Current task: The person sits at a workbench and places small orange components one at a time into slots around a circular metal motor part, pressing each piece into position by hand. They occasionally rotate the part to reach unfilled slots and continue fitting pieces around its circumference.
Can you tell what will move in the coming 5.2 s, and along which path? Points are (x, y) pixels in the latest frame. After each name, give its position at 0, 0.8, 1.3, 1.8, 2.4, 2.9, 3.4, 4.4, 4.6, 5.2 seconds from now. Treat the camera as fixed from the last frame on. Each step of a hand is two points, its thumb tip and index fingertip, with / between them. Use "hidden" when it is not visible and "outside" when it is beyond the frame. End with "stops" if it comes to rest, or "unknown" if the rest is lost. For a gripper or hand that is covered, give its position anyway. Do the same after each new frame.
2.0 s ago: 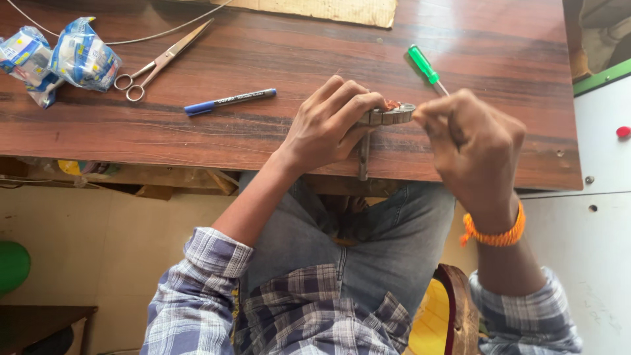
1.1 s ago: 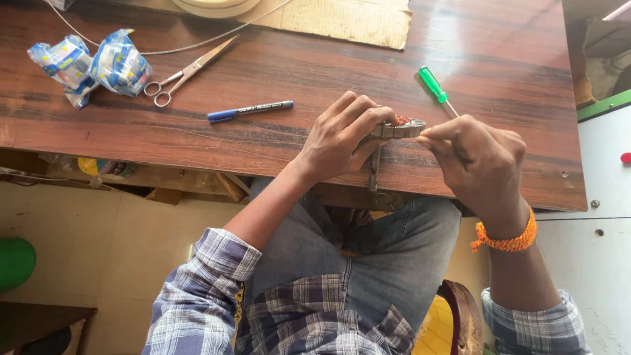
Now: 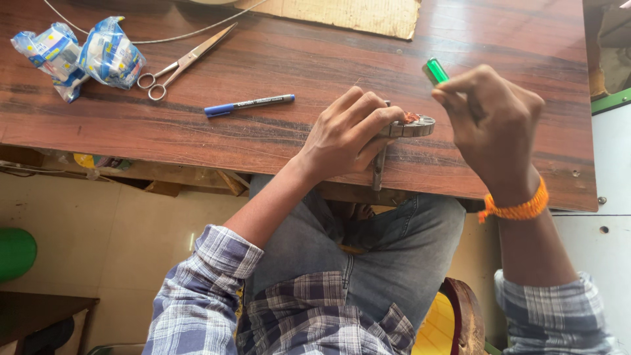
left hand: (390, 141)/(401, 111) (389, 113)/(402, 107) (395, 110)/(404, 100) (386, 143)/(398, 111) (390, 142)/(400, 112) (398, 100)/(389, 50) (407, 111)/(414, 100) (394, 115)/(407, 104) (394, 154)/(414, 109) (383, 140)/(397, 110)
right hand: (434, 87)/(447, 89) (409, 110)/(414, 106) (384, 163)/(380, 161) (433, 153)/(440, 157) (431, 140)/(442, 139) (404, 81)/(419, 78) (414, 87)/(417, 92) (388, 170)/(386, 165) (410, 173)/(406, 169) (442, 119)/(449, 120)

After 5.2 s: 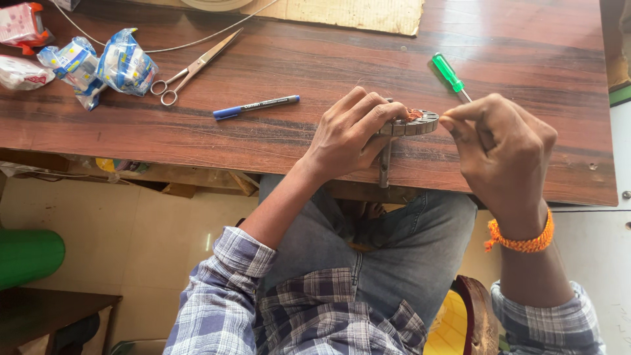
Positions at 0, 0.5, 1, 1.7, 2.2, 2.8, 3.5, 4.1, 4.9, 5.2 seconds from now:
left hand: (389, 137)/(402, 107) (409, 111)/(397, 63) (388, 113)/(403, 104) (403, 140)/(411, 108) (401, 138)/(408, 107) (399, 104)/(407, 99) (403, 150)/(418, 103) (397, 138)/(406, 107) (388, 110)/(403, 102) (384, 106)/(403, 103)
right hand: (446, 115)/(453, 115) (407, 68)/(420, 66) (406, 118)/(407, 111) (432, 156)/(433, 153) (436, 96)/(449, 101) (407, 89)/(411, 85) (402, 170)/(401, 165) (440, 105)/(449, 109) (414, 114)/(415, 110) (405, 130)/(411, 126)

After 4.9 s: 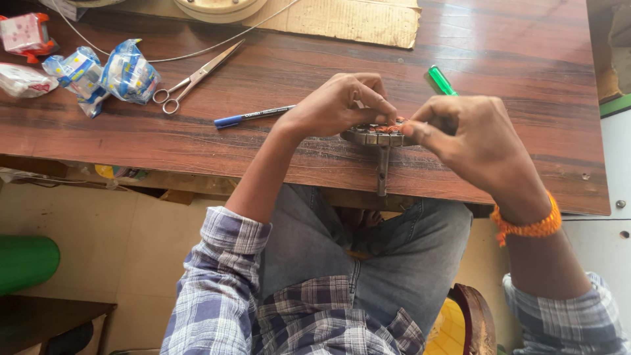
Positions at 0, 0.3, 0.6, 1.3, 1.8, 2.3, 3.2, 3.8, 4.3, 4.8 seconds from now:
left hand: (385, 120)/(400, 113) (382, 117)/(400, 114) (385, 118)/(401, 107) (391, 146)/(399, 117) (399, 153)/(399, 117) (404, 114)/(403, 109) (379, 119)/(392, 110) (393, 146)/(396, 119) (394, 152)/(399, 129) (389, 148)/(400, 127)
right hand: (411, 125)/(412, 121) (402, 141)/(408, 137) (384, 178)/(380, 173) (435, 135)/(437, 133) (410, 85)/(409, 83) (408, 88)/(411, 86) (389, 162)/(383, 156) (439, 154)/(445, 154) (409, 103)/(411, 99) (403, 94)/(401, 93)

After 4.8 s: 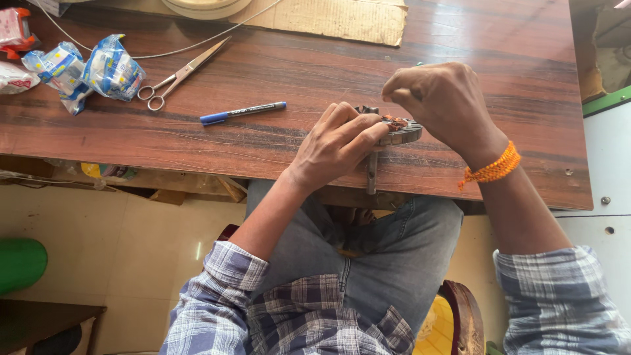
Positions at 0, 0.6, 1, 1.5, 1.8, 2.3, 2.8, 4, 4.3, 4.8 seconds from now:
circular metal motor stator with shaft and copper coils: (382, 133) (377, 130) (373, 135) (376, 135) (379, 139) (380, 115) (380, 116) (379, 113) stops
left hand: (376, 145)/(386, 124) (390, 110)/(385, 96) (379, 124)/(393, 113) (381, 120)/(390, 113) (384, 157)/(395, 121) (384, 127)/(393, 97) (384, 126)/(395, 98) (379, 98)/(390, 95) (401, 96)/(386, 98) (410, 115)/(405, 74)
right hand: (389, 91)/(388, 91) (388, 73)/(389, 70) (388, 125)/(390, 118) (375, 170)/(368, 162) (393, 165)/(393, 165) (424, 118)/(432, 123) (424, 109)/(432, 112) (395, 122)/(397, 115) (385, 144)/(380, 138) (396, 167)/(391, 162)

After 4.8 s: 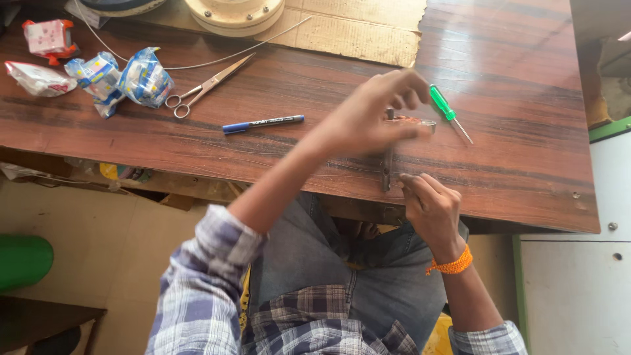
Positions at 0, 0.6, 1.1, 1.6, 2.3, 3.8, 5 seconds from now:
circular metal motor stator with shaft and copper coils: (393, 127) (394, 132) (395, 132) (392, 132) (390, 129) (386, 136) (387, 143)
left hand: (423, 134)/(419, 96) (397, 144)/(406, 117) (407, 145)/(407, 113) (391, 116)/(402, 115) (397, 112)/(411, 109) (384, 151)/(388, 125) (384, 170)/(374, 122)
right hand: (406, 183)/(402, 178) (449, 142)/(451, 141) (428, 81)/(428, 81) (413, 96)/(416, 93) (413, 118)/(414, 114) (412, 173)/(414, 175) (457, 215)/(477, 190)

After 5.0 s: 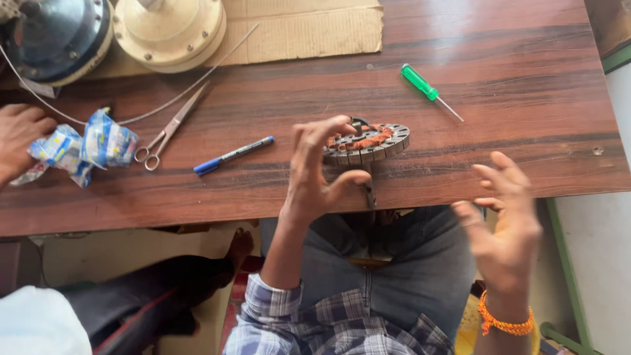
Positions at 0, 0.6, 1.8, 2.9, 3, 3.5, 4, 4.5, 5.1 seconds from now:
circular metal motor stator with shaft and copper coils: (363, 145) (366, 142) (376, 136) stops
left hand: (367, 174)/(343, 126) (364, 158)/(367, 133) (384, 115)/(374, 79) (385, 164)/(389, 121) (383, 156)/(390, 122) (377, 155)/(383, 125) (392, 122)/(390, 98) (367, 129)/(377, 119) (391, 155)/(391, 122)
right hand: (457, 204)/(475, 171) (385, 172)/(387, 174) (374, 66)/(383, 61) (401, 170)/(392, 168) (422, 157)/(414, 157) (410, 134)/(415, 131) (383, 98)/(387, 91) (378, 152)/(383, 147) (410, 164)/(409, 162)

